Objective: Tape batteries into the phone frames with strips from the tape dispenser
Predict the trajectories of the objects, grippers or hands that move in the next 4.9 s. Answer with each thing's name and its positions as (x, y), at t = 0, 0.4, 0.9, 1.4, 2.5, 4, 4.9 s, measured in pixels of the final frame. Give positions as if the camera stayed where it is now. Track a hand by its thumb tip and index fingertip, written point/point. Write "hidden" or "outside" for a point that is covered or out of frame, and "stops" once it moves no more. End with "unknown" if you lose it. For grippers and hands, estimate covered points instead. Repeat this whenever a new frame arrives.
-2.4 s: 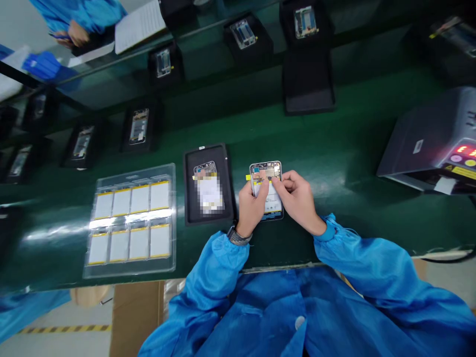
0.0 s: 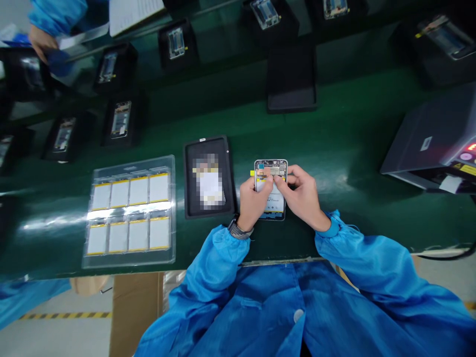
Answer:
phone frame with white battery: (271, 189) (272, 192) (264, 190) (263, 181) (267, 175) (269, 176) (261, 174)
white tape strip: (451, 183) (451, 183) (451, 183) (451, 183) (316, 197) (277, 196) (271, 195)
left hand: (272, 176)/(269, 187) (275, 178)/(271, 187) (274, 175)/(269, 184) (272, 179)/(269, 171) (268, 175)/(264, 169) (268, 176)/(266, 169) (263, 175)/(260, 167)
right hand: (274, 177)/(277, 179) (275, 179)/(278, 181) (275, 176)/(275, 182) outside/(470, 197) (323, 201)/(325, 201) (273, 198)/(284, 185) (262, 193)/(264, 191)

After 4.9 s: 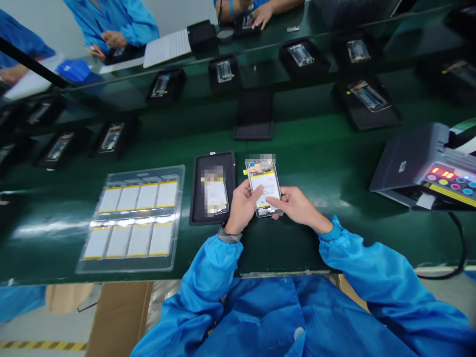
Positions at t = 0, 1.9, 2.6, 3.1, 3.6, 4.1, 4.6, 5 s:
phone frame with white battery: (263, 186) (227, 120) stops
open phone frame: (368, 96) (368, 96) (368, 96) (368, 96) (334, 96) (275, 183) (278, 180) (282, 187)
white battery with yellow edges: (97, 243) (97, 243) (96, 244) (91, 237) (211, 183) (272, 186) (278, 185) (282, 191)
white tape strip: (272, 205) (229, 130) stops
left hand: (266, 185)/(263, 179) (203, 139)/(194, 134) (110, 246)/(105, 242) (98, 237)/(101, 236) (207, 183)/(201, 181) (274, 182)/(268, 179) (271, 183)/(260, 181) (282, 186)/(272, 191)
right hand: (264, 201)/(266, 201) (314, 121)/(312, 118) unknown

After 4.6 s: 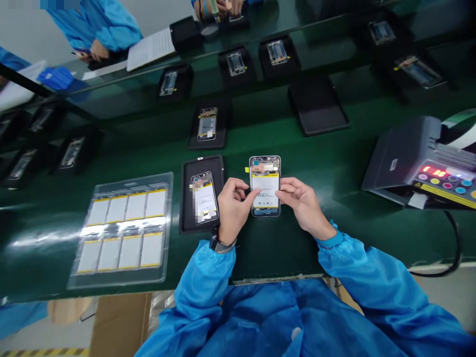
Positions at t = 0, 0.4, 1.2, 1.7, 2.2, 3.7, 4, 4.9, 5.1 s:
open phone frame: (266, 185) (269, 192) (268, 196) (271, 198) (272, 197) (272, 193) (276, 192) (279, 189) (279, 189)
white battery with yellow edges: (265, 191) (270, 198) (268, 203) (268, 203) (267, 204) (279, 198) (276, 198) (273, 198) (272, 198)
white tape strip: (418, 200) (418, 200) (418, 200) (418, 200) (418, 200) (416, 199) (416, 200) (287, 209) (286, 210)
left hand: (258, 188)/(247, 187) (270, 191)/(261, 196) (270, 188)/(267, 194) (272, 189)/(268, 195) (271, 188)/(268, 192) (277, 196)/(273, 186) stops
right hand: (276, 192)/(279, 185) (275, 187)/(276, 184) (272, 189)/(275, 192) (273, 188)/(276, 194) (270, 191)/(278, 196) (422, 196)/(419, 206) (423, 204)/(423, 206) (287, 212)/(292, 215) (286, 212)/(291, 215)

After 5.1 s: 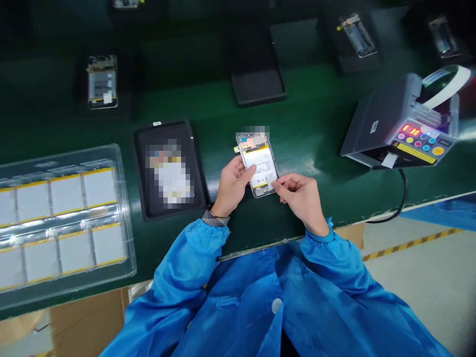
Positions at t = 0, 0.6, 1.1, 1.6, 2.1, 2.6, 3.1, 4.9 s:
open phone frame: (257, 164) (258, 164) (259, 164) (259, 165) (253, 159) (283, 141) (235, 57) (178, 69)
white battery with yellow edges: (259, 168) (259, 167) (260, 168) (260, 168) (255, 161) (283, 144) (237, 59) (179, 74)
white tape strip: (271, 181) (270, 182) (271, 186) (270, 187) (266, 179) (289, 166) (243, 76) (189, 84)
left hand: (260, 166)/(256, 155) (260, 166)/(256, 156) (260, 166)/(257, 155) (259, 167)/(256, 155) (249, 159)/(242, 148) (262, 145)/(254, 136) (228, 50)/(222, 62) (24, 252)/(25, 246)
right hand: (271, 183)/(276, 187) (268, 184)/(275, 187) (266, 187)/(273, 185) (263, 182)/(269, 182) (253, 172)/(260, 173) (266, 157)/(262, 163) (280, 135)/(275, 146) unknown

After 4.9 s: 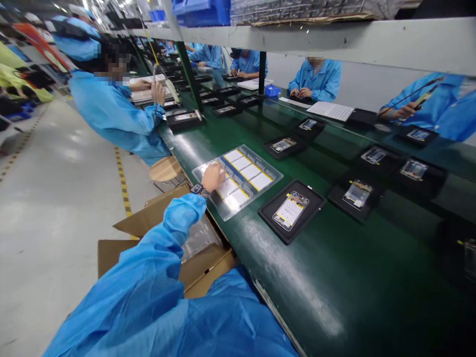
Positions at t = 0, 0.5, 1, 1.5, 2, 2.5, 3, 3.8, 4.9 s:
open phone frame: (470, 260) (459, 255) (449, 251) (370, 258) (362, 258) (368, 272) (359, 271) (356, 271) (353, 268)
white battery with yellow edges: (214, 169) (244, 184) (286, 206) (350, 239) (358, 260) (366, 274) (356, 275) (353, 275) (350, 272)
left hand: (226, 173)/(225, 170) (267, 183)/(263, 178) (267, 175)/(264, 176) (352, 230)/(342, 227) (356, 254)/(353, 248) (369, 269)/(353, 259) (365, 267)/(356, 268) (364, 267)/(353, 269) (369, 268)/(353, 267)

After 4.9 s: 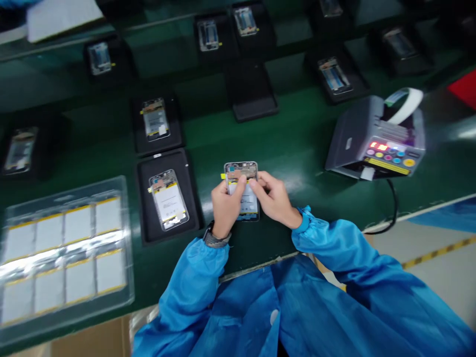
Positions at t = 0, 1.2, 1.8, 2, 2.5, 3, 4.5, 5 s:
open phone frame: (242, 190) (252, 188) (249, 185) (248, 184) (247, 184) (250, 184) (239, 140) (208, 91)
white battery with yellow edges: (243, 196) (253, 191) (250, 187) (249, 187) (249, 187) (251, 187) (239, 143) (209, 95)
white tape strip: (367, 174) (370, 175) (263, 200) (261, 199) (260, 200) (263, 200) (246, 162) hidden
left hand: (247, 177)/(245, 184) (254, 187)/(253, 179) (252, 183)/(249, 176) (251, 183)/(249, 176) (252, 182)/(248, 176) (251, 185)/(250, 177) (248, 138)/(239, 132) (212, 75)/(206, 85)
right hand: (250, 182)/(249, 184) (372, 176)/(372, 179) (263, 203)/(268, 205) (262, 202)/(265, 204) (260, 202)/(265, 204) (258, 204)/(267, 194) (237, 152)/(245, 157) (250, 141)/(246, 154)

